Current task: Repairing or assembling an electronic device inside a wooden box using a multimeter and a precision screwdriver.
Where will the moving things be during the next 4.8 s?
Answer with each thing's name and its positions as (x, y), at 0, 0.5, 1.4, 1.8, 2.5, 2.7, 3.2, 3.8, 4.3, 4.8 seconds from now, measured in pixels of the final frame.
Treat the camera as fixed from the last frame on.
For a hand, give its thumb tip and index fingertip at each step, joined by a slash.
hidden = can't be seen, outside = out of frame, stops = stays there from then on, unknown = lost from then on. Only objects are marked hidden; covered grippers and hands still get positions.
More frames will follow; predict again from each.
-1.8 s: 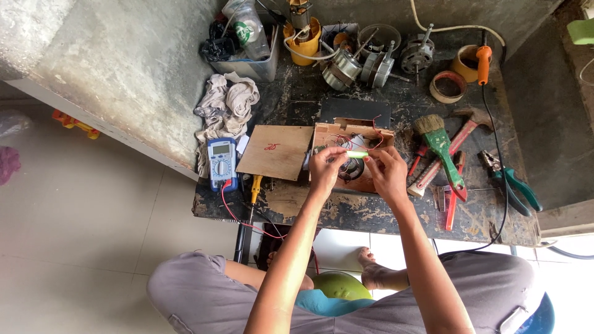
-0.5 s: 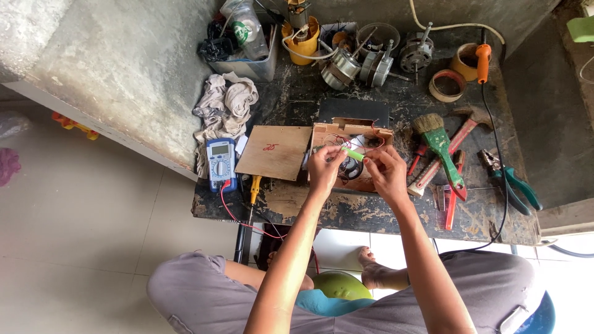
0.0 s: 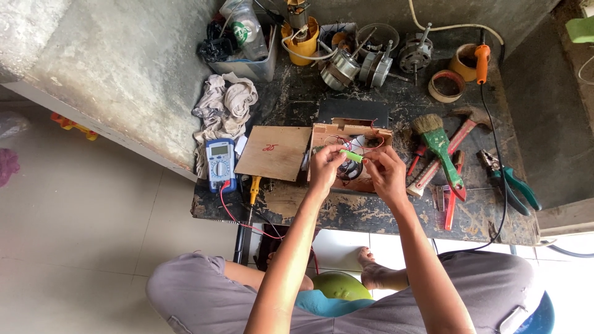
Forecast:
left hand: (348, 154)/(347, 147) (342, 149)/(343, 143) (342, 150)/(342, 145) (343, 152)/(344, 147) (345, 153)/(345, 145) (343, 158)/(343, 141) (328, 170)/(335, 166) (337, 186)/(335, 186) stops
right hand: (365, 158)/(364, 156) (356, 161)/(360, 154) (358, 157)/(363, 154) (359, 157)/(362, 155) (362, 158)/(367, 156) (374, 160)/(377, 158) (358, 169)/(353, 165) (358, 160)/(351, 158) (361, 164)/(354, 163) (356, 172)/(351, 157)

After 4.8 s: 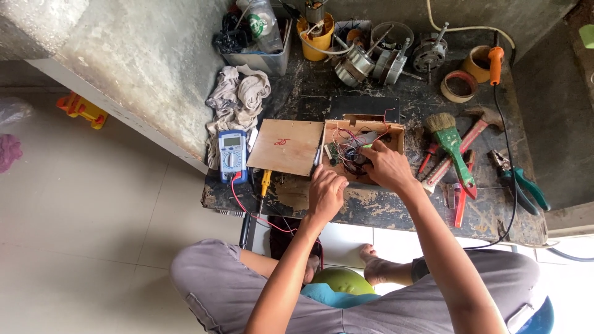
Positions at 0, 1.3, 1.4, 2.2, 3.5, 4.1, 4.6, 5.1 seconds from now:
right hand: (366, 166)/(362, 152) (383, 159)/(382, 155) (383, 160)/(380, 156) (380, 159)/(374, 160) (373, 160)/(369, 158) stops

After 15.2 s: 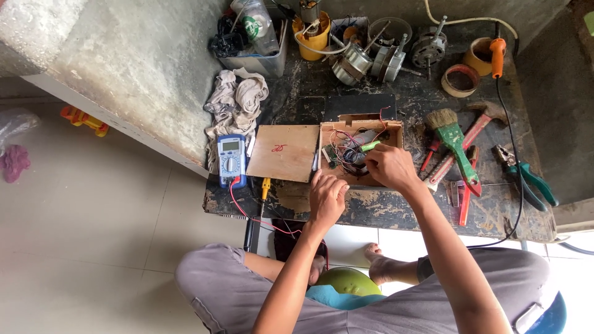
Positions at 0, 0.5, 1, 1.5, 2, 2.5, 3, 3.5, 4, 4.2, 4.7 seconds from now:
left hand: (349, 184)/(345, 186) (349, 184)/(346, 186) (349, 185)/(345, 187) (349, 186)/(345, 188) (349, 185)/(345, 186) (340, 156)/(341, 150) (346, 159)/(344, 155) (341, 147)/(343, 140) (308, 168)/(298, 153) (289, 179)/(277, 181) (285, 164)/(284, 165)
right hand: (368, 161)/(369, 161) (370, 159)/(372, 161) (370, 162)/(372, 161) (369, 167)/(372, 165) (371, 156)/(372, 157) (379, 167)/(376, 162) (376, 171)/(372, 167) (378, 173)/(374, 171) (392, 177)/(388, 168) (400, 170)/(402, 155) (400, 175)/(398, 151)

